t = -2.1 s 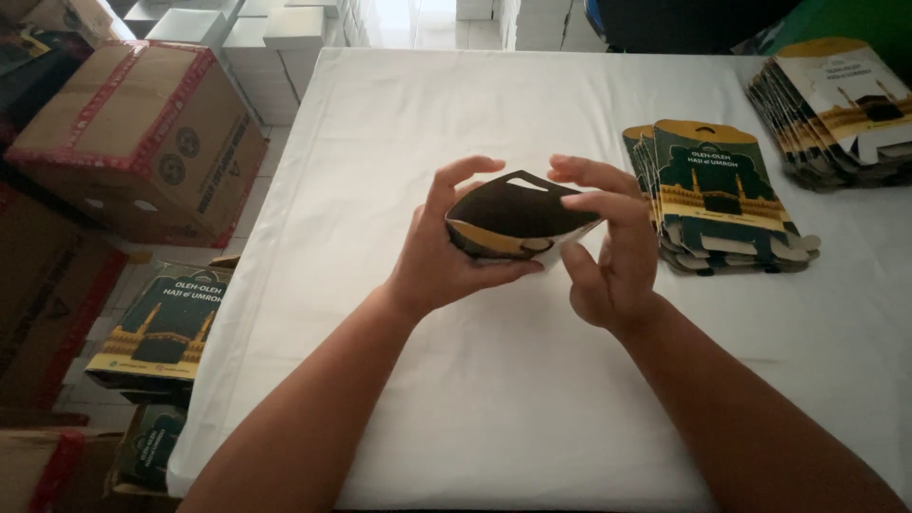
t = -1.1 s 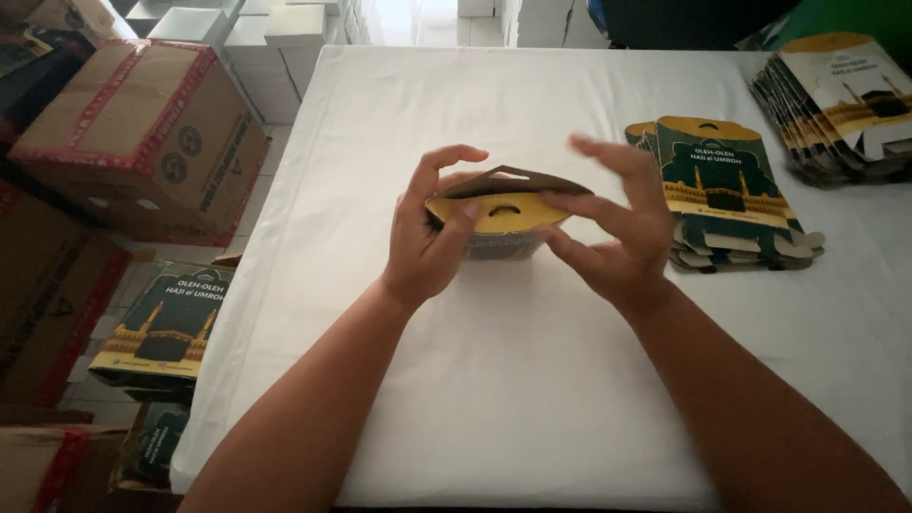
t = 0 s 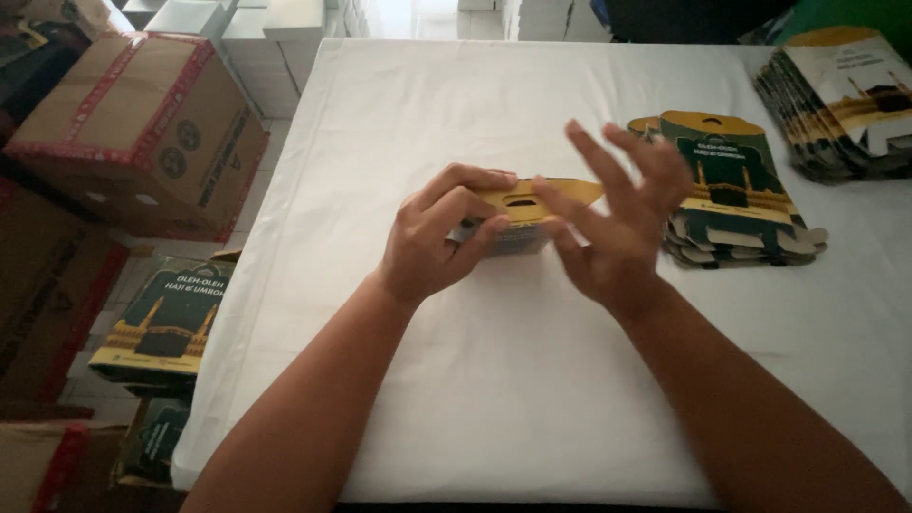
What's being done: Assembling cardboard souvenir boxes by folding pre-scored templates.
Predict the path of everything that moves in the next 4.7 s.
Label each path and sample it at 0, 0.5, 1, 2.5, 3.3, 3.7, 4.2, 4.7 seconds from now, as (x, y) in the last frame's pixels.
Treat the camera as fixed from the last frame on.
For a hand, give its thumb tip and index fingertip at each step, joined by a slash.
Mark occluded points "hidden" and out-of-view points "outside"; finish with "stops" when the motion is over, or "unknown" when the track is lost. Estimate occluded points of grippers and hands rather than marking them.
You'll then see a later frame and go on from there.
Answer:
green and gold souvenir box: (522, 217) (511, 207) (511, 160) (167, 420) (175, 450) (124, 476) hidden hidden
green and gold souvenir box: (730, 181) (730, 181) (730, 181) (730, 181) (730, 181) (730, 181) (733, 184) (765, 102)
left hand: (502, 216)/(494, 220) (508, 214)/(496, 198) (483, 215)/(468, 118) (141, 422)/(127, 415) (160, 407)/(140, 400) outside (523, 248)/(533, 213) (518, 234)/(517, 215)
right hand: (546, 219)/(534, 186) (563, 203)/(555, 171) (535, 205)/(570, 122) (512, 250)/(504, 213) (511, 256)/(502, 219) (505, 257)/(501, 208) (680, 169)/(745, 146) (829, 129)/(835, 96)

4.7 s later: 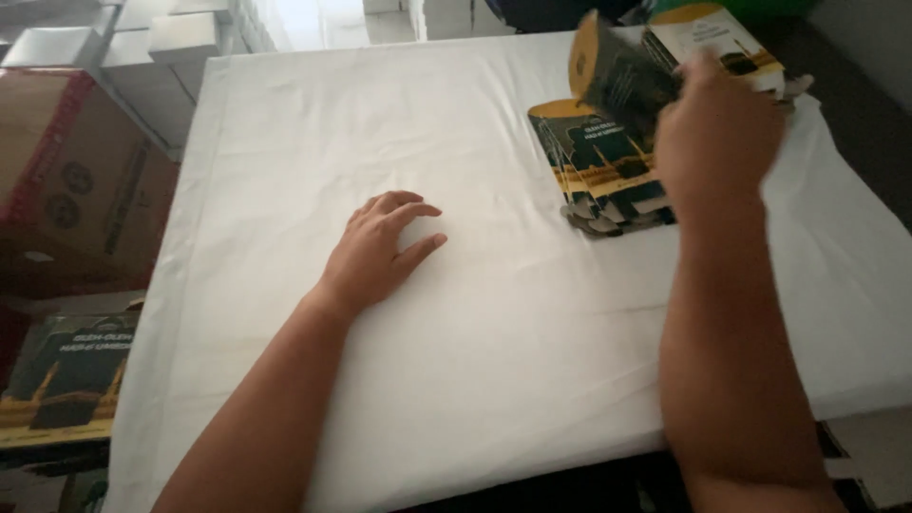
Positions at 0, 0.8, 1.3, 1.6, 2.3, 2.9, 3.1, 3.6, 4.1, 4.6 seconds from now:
green and gold souvenir box: (636, 86) (413, 130) (435, 155) (409, 167) (435, 205) (415, 213) (419, 212) (429, 194) (424, 187) (412, 190)
left hand: (440, 237)/(438, 218) (391, 196)/(378, 157) (465, 264)/(399, 144) (448, 238)/(351, 134) (424, 261)/(425, 226) (371, 208)/(379, 166) (401, 225)/(420, 182) (455, 279)/(448, 247) (439, 252)/(435, 232) (370, 206)/(310, 120)
right hand: (692, 103)/(692, 74) (469, 173)/(481, 116) (424, 231)/(395, 177) (438, 201)/(523, 101) (461, 237)/(442, 203) (486, 235)/(489, 196) (451, 279)/(488, 225) (450, 277)/(476, 247) (431, 248)/(440, 226) (435, 234)/(472, 192)

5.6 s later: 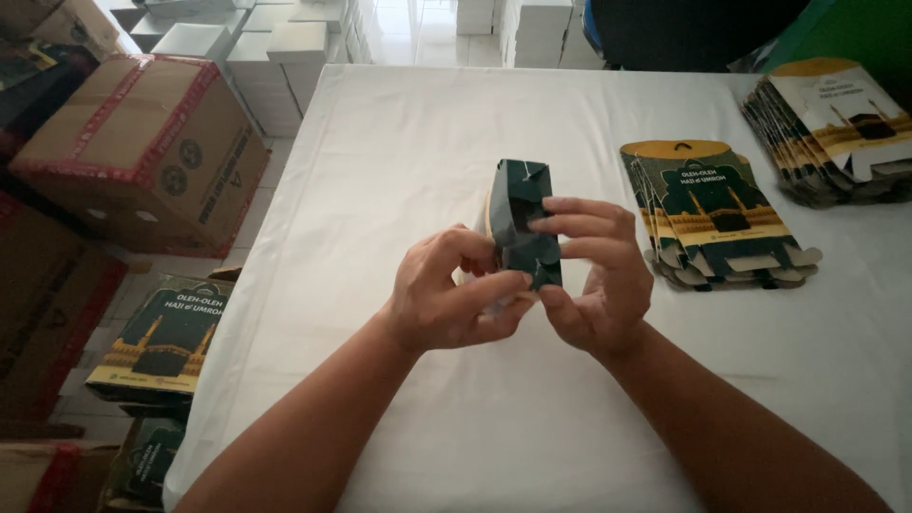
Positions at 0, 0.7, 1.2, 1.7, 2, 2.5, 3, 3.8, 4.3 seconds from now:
green and gold souvenir box: (522, 228) (508, 196) (524, 208) (519, 211) (522, 212) (515, 209) (497, 211) (507, 196) (498, 196)
left hand: (518, 296)/(530, 287) (511, 258)/(475, 200) (493, 232)/(485, 195) (514, 251)/(515, 222) (517, 253)/(510, 233) (497, 237)/(513, 218) (502, 238)/(518, 217) (482, 216)/(466, 187) (473, 208)/(417, 173)
right hand: (543, 293)/(551, 254) (530, 317)/(526, 241) (587, 231)/(576, 209) (527, 223)/(537, 232) (528, 227)/(546, 243) (558, 218)/(530, 188) (524, 232)/(525, 210) (538, 226)/(555, 187) (521, 233)/(589, 161)

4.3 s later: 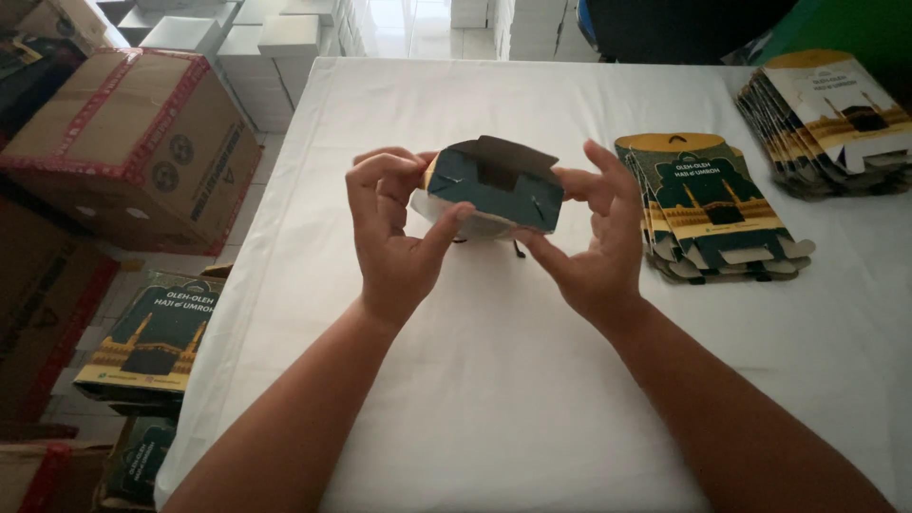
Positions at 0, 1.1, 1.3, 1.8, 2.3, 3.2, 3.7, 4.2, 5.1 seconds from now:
green and gold souvenir box: (492, 190) (523, 218) (519, 212) (520, 213) (519, 213) (518, 213) (508, 185) (511, 220) (502, 194)
left hand: (466, 202)/(409, 166) (529, 288)/(519, 243) (522, 284)/(515, 234) (520, 279)/(508, 221) (524, 278)/(506, 219) (522, 278)/(505, 218) (530, 267)/(504, 173) (520, 270)/(484, 202) (497, 214)/(474, 161)
right hand: (516, 227)/(584, 153) (544, 243)/(575, 181) (517, 244)/(561, 169) (520, 227)/(542, 173) (527, 224)/(542, 175) (533, 221)/(544, 173) (502, 245)/(556, 161) (519, 256)/(550, 180) (530, 209)/(598, 153)

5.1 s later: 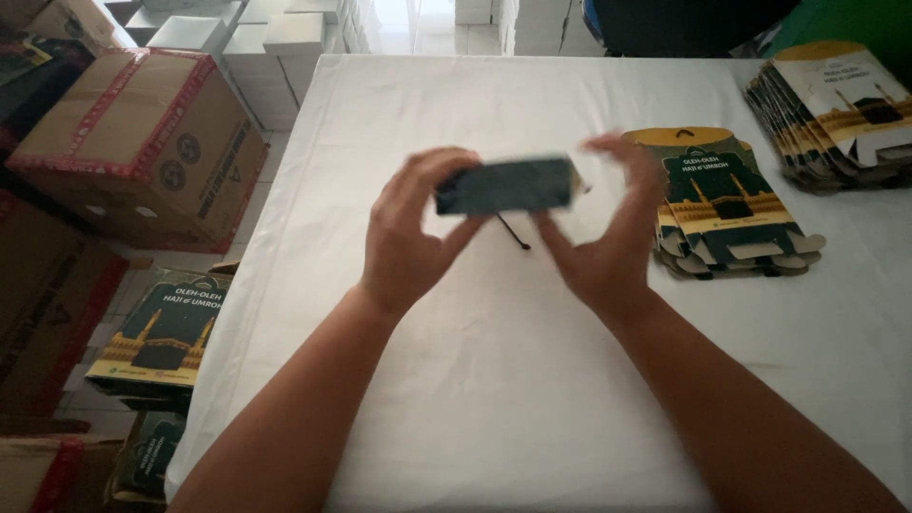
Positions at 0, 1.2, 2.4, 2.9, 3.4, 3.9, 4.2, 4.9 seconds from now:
green and gold souvenir box: (506, 188) (497, 200) (479, 207) (508, 216) (495, 220) stops
left hand: (501, 209)/(478, 155) (537, 286)/(466, 136) (482, 236)/(492, 150) (533, 285)/(484, 150) (457, 194)/(469, 165) (478, 219)/(461, 202) (499, 226)/(465, 230) (497, 220)/(464, 221)
right hand: (534, 203)/(602, 146) (520, 236)/(526, 151) (556, 218)/(559, 215) (563, 222)/(560, 217) (533, 227)/(552, 190) (527, 227)/(551, 194) (518, 232)/(536, 206) (543, 217)/(555, 190)

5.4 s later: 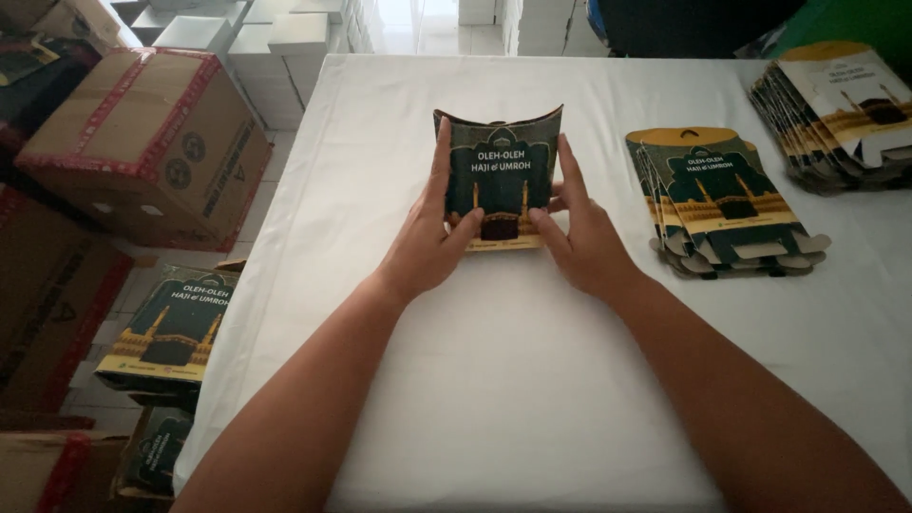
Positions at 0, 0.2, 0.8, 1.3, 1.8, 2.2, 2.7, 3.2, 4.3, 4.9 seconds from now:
green and gold souvenir box: (499, 181) (499, 180) (443, 258) outside (175, 421) (166, 436) hidden hidden hidden hidden
green and gold souvenir box: (730, 198) (730, 198) (730, 198) (730, 198) (730, 198) (730, 198) (757, 212) (747, 109) (492, 189) (504, 191)
left hand: (476, 210)/(445, 119) (477, 211)/(446, 115) (419, 312)/(440, 292) outside (183, 441)/(166, 430) (83, 397)/(68, 371) (489, 218)/(496, 174) (490, 227)/(490, 198) (525, 322)/(450, 131) (525, 279)/(443, 148)
right hand: (532, 212)/(562, 137) (531, 212)/(561, 145) (525, 214)/(521, 207) (517, 219)/(505, 204) (541, 238)/(527, 231) (539, 250)/(532, 238) (695, 184)/(723, 160) (782, 110)/(793, 93) (480, 310)/(483, 152) (534, 240)/(558, 199)

